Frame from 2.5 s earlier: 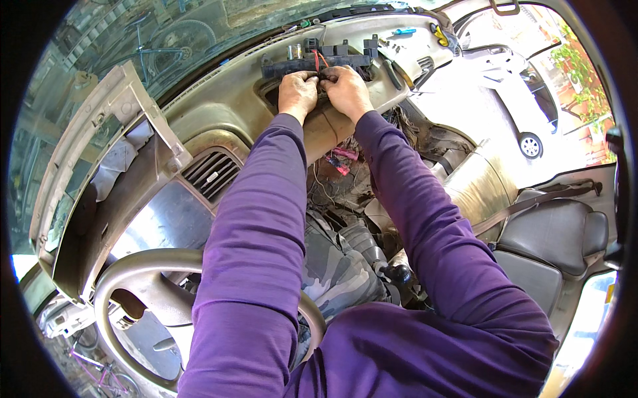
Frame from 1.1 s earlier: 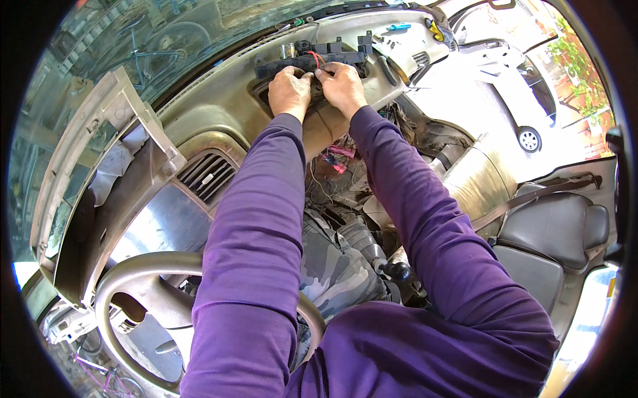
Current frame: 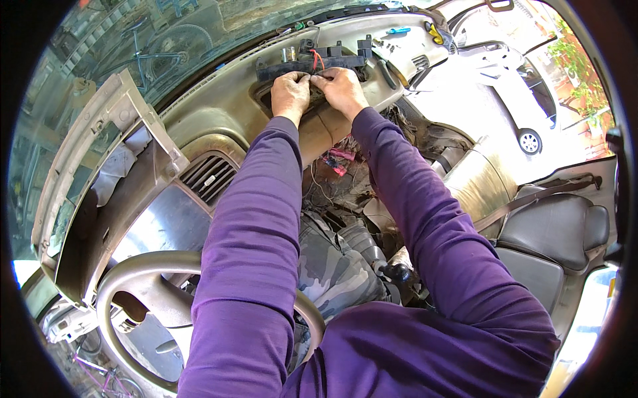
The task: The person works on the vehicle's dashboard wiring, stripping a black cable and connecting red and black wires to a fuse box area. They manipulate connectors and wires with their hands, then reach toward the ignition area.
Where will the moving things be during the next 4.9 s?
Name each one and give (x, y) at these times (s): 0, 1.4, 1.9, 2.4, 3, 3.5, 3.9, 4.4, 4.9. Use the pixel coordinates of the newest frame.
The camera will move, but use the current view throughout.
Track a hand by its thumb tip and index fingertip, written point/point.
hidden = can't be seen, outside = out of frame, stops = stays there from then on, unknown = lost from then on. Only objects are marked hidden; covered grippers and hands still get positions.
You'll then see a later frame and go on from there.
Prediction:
black electrical tape roll: hidden (318, 77) (319, 81) (325, 83) (342, 76) (372, 95) (363, 91) (356, 84) (327, 79)
left hand: (309, 77)/(307, 77) (308, 77)/(306, 78) (311, 79)/(309, 80) (302, 77)/(300, 78) (304, 84)/(305, 81) (367, 93)/(369, 97) (361, 85)/(363, 90) (325, 83)/(327, 82) (311, 87)/(296, 78)
right hand: (314, 77)/(321, 77) (315, 83)/(318, 75) (314, 86)/(318, 80) (317, 85)/(320, 80) (331, 77)/(330, 74) (365, 104)/(371, 90) (365, 97)/(363, 89) (355, 76)/(350, 80) (322, 80)/(327, 76)

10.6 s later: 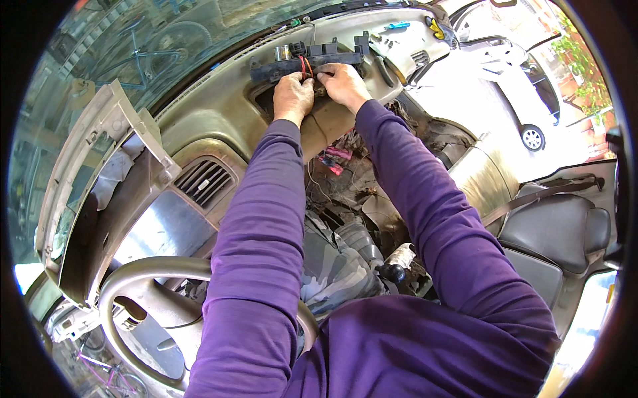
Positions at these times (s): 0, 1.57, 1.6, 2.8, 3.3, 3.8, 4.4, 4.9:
right hand: (317, 75)/(317, 72) (319, 80)/(322, 76) (319, 79)/(322, 76) (314, 89)/(319, 83) (321, 85)/(322, 82) (317, 78)/(320, 75) (325, 79)/(320, 72) (316, 87)/(317, 80)

